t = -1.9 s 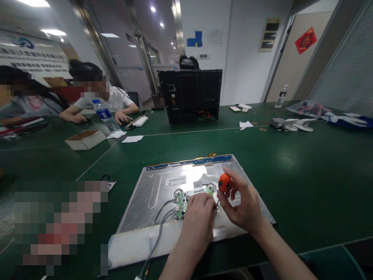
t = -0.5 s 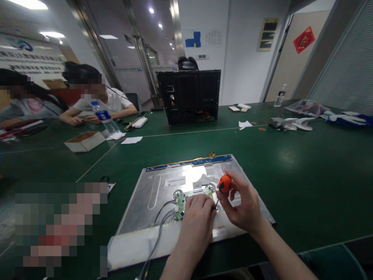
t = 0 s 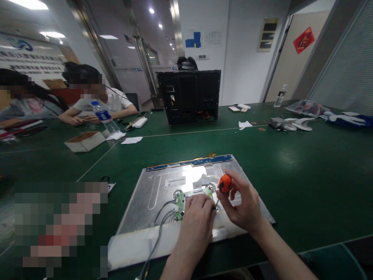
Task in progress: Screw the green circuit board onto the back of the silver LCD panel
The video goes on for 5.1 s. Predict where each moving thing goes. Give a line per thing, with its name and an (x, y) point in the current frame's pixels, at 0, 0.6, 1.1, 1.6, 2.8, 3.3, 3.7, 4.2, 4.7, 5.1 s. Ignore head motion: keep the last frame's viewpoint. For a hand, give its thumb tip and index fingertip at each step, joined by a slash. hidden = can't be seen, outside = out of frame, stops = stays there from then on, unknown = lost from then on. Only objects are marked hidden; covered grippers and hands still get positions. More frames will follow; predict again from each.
orange and black screwdriver: (224, 187) (225, 187) (222, 185) (225, 186) (218, 162) (218, 163) (216, 163) (214, 164) stops
left hand: (209, 209)/(216, 210) (210, 210)/(215, 211) (209, 210)/(215, 210) (208, 210)/(215, 210) (203, 186)/(207, 187) (206, 187)/(208, 191) stops
right hand: (220, 192)/(225, 173) (217, 193)/(224, 173) (218, 192)/(223, 172) (220, 192)/(228, 172) (214, 165)/(217, 147) (214, 169)/(216, 150) (214, 168)/(215, 147) (214, 170)/(213, 147) stops

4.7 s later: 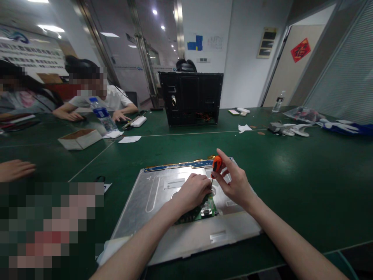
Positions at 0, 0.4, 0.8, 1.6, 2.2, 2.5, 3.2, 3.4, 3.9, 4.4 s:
orange and black screwdriver: (216, 167) (216, 167) (216, 168) (218, 168) (219, 168) (222, 166) (237, 192) (239, 199) (247, 197) (262, 179)
silver LCD panel: (186, 208) (186, 208) (186, 208) (186, 208) (186, 208) (186, 208) (186, 208) (186, 207) (199, 203) (238, 193)
left hand: (208, 189)/(209, 192) (208, 188)/(208, 192) (208, 189)/(209, 192) (207, 189)/(210, 192) (208, 190)/(209, 193) (207, 187)/(209, 186) (146, 212)/(146, 200) (141, 221)/(142, 206) (149, 220)/(154, 204) (199, 229)/(198, 201)
right hand: (216, 173)/(217, 150) (215, 173)/(216, 150) (214, 173)/(215, 152) (214, 173)/(217, 155) (215, 172)/(219, 154) (219, 170)/(221, 152) (237, 195)/(229, 188) (239, 201)/(231, 195) (245, 198)/(241, 195) (255, 178)/(257, 180)

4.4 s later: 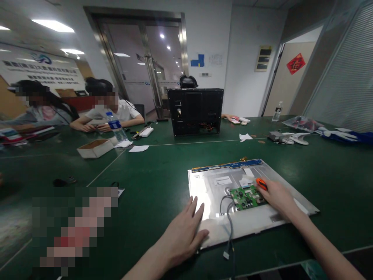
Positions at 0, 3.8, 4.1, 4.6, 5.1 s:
orange and black screwdriver: (263, 185) (287, 180) (268, 183) (286, 175) (315, 174)
silver LCD panel: (240, 198) (297, 178) (298, 179) (313, 173) (316, 166)
left hand: (205, 231)/(203, 206) (281, 210)/(261, 183) (280, 207)/(257, 184) (265, 213)/(254, 199) (237, 218)/(234, 211)
right hand: (256, 184)/(258, 186) (279, 179)/(282, 180) (259, 182)/(270, 188) (280, 173)/(290, 184) (308, 169)/(318, 179)

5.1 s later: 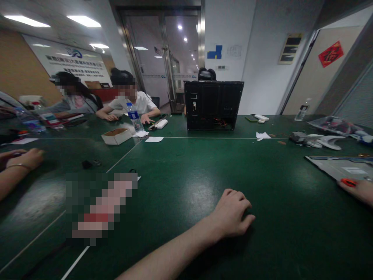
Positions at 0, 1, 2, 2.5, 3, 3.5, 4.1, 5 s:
orange and black screwdriver: (350, 184) (267, 210) (220, 252) (283, 233) (269, 251) (248, 216) (246, 199) (219, 188)
silver LCD panel: (353, 174) (307, 199) (239, 217) (214, 220) (206, 223) stops
left hand: (255, 220)/(252, 212) (218, 195)/(219, 185) (197, 202)/(200, 188) (176, 196)/(181, 185) (168, 193)/(173, 186) (168, 219)/(175, 214) (175, 214)/(178, 219) (187, 202)/(187, 207)
right hand: (341, 177)/(354, 190) (257, 204)/(266, 205) (209, 264)/(211, 222) (270, 226)/(270, 215) (261, 249)/(257, 233) (243, 217)/(237, 215) (242, 200)/(238, 198) (218, 191)/(217, 192)

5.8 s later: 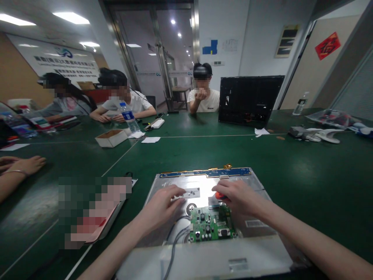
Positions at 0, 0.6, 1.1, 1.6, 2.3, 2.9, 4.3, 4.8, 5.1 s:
orange and black screwdriver: (220, 196) (241, 230) (241, 221) (242, 227) (268, 186) (291, 183) (264, 198) (264, 200) (263, 196)
green circuit board: (212, 223) (212, 221) (211, 213) (211, 222) stops
left hand: (183, 198)/(187, 198) (186, 220)/(194, 211) (185, 212)/(194, 209) (188, 217)/(194, 214) (186, 224)/(196, 212) (188, 220)/(195, 212) unknown
right hand: (222, 197)/(214, 194) (235, 223)/(225, 214) (234, 221)/(223, 213) (237, 229)/(229, 222) (263, 185)/(255, 182) (274, 176)/(272, 176) (264, 177)/(251, 196) (265, 177)/(250, 197) (262, 173)/(249, 196)

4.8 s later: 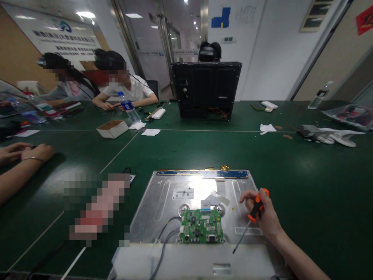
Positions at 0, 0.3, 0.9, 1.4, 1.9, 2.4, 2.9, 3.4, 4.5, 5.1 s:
orange and black screwdriver: (256, 208) (255, 205) (238, 184) (236, 192) (232, 201) (232, 199) (233, 199) (232, 198) (212, 182) (206, 195)
small black screw: hidden hidden hidden hidden (188, 192) (186, 200) (188, 207) stops
right hand: (260, 187)/(242, 203) (258, 183)/(242, 202) (239, 163)/(227, 182) (240, 171)/(227, 189) (233, 180)/(220, 194) (233, 180)/(222, 194) (234, 179)/(221, 195) (232, 181)/(223, 194) (202, 181)/(205, 187) (193, 199)/(197, 192)

